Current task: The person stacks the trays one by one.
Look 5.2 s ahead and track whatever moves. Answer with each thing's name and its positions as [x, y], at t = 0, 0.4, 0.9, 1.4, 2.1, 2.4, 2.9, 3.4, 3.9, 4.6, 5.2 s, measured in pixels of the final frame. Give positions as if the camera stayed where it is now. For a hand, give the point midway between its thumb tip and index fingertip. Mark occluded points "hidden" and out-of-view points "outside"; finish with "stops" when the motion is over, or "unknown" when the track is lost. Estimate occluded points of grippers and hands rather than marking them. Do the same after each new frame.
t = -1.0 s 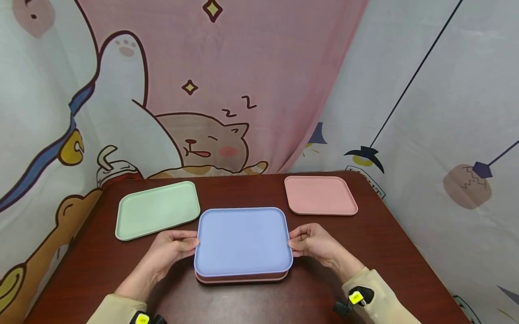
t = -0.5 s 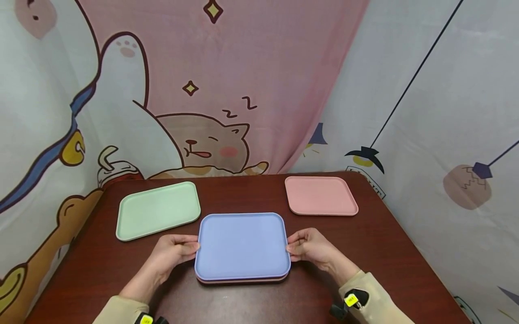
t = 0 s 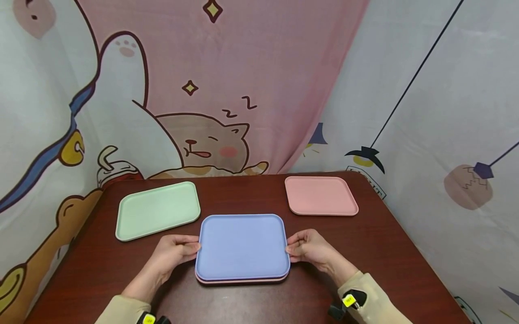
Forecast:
right hand: [291, 249] [291, 250] [291, 251] [291, 251] [301, 237] [302, 228] [295, 210] [284, 197] [268, 192] [241, 193] [220, 199]

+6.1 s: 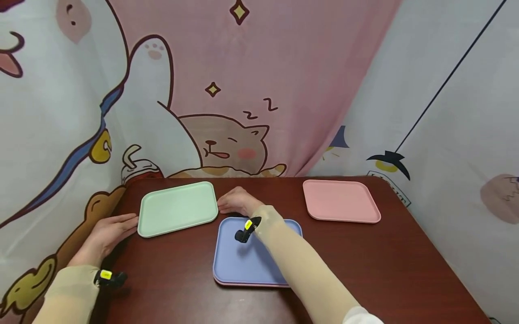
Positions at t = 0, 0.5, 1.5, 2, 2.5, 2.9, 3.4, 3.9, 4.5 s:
light green tray: [178, 209] [178, 208] [183, 200] [199, 200] [221, 204] [238, 210] [250, 221] [259, 232] [262, 247]
left hand: [140, 219] [143, 218] [149, 211] [159, 207] [179, 208] [195, 213] [207, 221] [216, 231] [222, 245]
right hand: [222, 205] [221, 204] [229, 195] [247, 198] [273, 207] [291, 216] [305, 231] [312, 244] [313, 259]

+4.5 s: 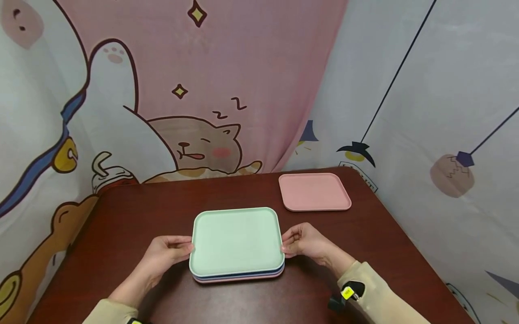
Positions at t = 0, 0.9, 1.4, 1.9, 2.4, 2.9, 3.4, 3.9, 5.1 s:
left hand: [198, 244] [200, 247] [199, 247] [200, 247] [200, 247] [197, 245] [194, 240] [198, 231] [219, 206]
right hand: [286, 249] [288, 252] [287, 251] [287, 251] [288, 251] [294, 247] [301, 242] [314, 230] [347, 209]

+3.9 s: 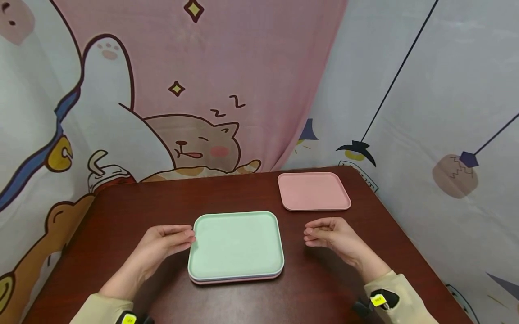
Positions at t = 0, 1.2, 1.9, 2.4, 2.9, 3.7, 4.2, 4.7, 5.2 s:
left hand: [195, 231] [217, 206] [235, 195] [256, 189] [274, 188] [286, 199] [288, 201] [292, 197] [288, 192]
right hand: [313, 231] [347, 209] [363, 198] [363, 194] [360, 193] [353, 194] [353, 198] [356, 196] [357, 189]

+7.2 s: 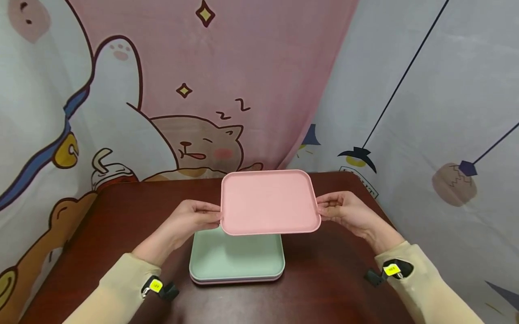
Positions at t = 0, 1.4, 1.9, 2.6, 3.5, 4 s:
pink tray: [269, 202] [240, 234] [239, 241] [238, 243] stops
left hand: [228, 214] [200, 247] [198, 253] stops
right hand: [322, 208] [292, 241] [290, 246] [289, 250] stops

